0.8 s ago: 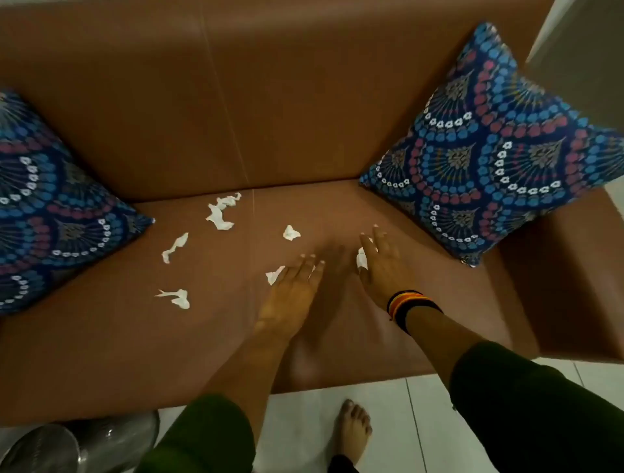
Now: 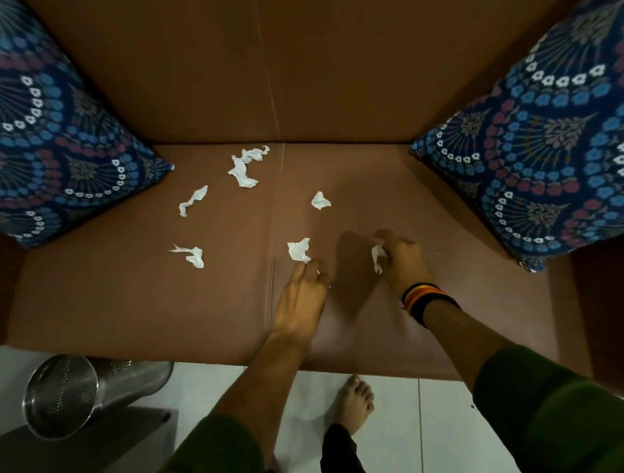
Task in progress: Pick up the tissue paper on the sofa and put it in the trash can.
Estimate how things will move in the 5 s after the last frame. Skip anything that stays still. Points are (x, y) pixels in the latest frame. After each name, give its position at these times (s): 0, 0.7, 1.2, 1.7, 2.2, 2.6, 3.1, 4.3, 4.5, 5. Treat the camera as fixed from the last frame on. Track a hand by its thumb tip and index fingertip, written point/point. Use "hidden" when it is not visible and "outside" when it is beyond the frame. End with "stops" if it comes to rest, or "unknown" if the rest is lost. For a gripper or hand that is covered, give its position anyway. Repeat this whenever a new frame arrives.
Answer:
small crumpled white tissue: (378, 257) (325, 249) (140, 351) (40, 399) hidden hidden hidden hidden hidden hidden
crumpled white tissue piece: (299, 251) (288, 277) (80, 386) (15, 423) hidden hidden hidden hidden hidden hidden
white tissue with thin tail: (192, 256) (192, 256) (192, 256) (192, 256) (192, 256) (198, 256) (206, 258) (78, 342) hidden hidden
twisted white tissue strip: (193, 200) (193, 200) (193, 200) (193, 200) (193, 200) (193, 200) (193, 200) (90, 315) (44, 388) hidden
large crumpled white tissue: (245, 166) (245, 166) (245, 166) (245, 166) (245, 166) (245, 166) (245, 164) (106, 322) (43, 381) hidden
left hand: (315, 288)/(325, 271) (271, 283)/(280, 273) (69, 407)/(83, 385) (16, 428)/(26, 416) (34, 416)/(2, 391) (123, 312)/(103, 281) (199, 268)/(201, 254) (62, 339)/(75, 343) (14, 404)/(30, 405) (25, 415)/(9, 400)
right hand: (391, 259)/(374, 245) (332, 249)/(326, 257) (140, 358)/(136, 349) (45, 391)/(40, 389) (38, 392)/(10, 370) (146, 279)/(146, 243) (245, 185)/(233, 170) (110, 313)/(100, 318) (47, 374)/(45, 373) (38, 402)/(29, 384)

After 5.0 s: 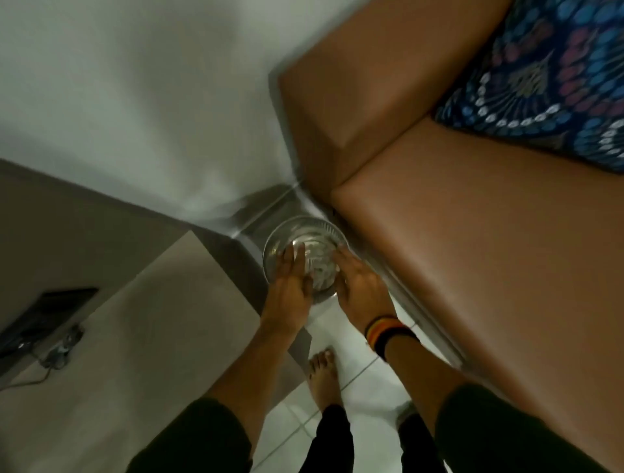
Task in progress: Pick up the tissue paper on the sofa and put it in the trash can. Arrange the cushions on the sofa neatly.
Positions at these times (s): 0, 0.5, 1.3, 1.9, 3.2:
blue patterned cushion: (561, 78) (561, 78) outside outside outside
left hand: (313, 273)/(301, 242) (564, 65)/(512, 25) outside outside outside
right hand: (338, 276)/(335, 249) outside outside outside outside

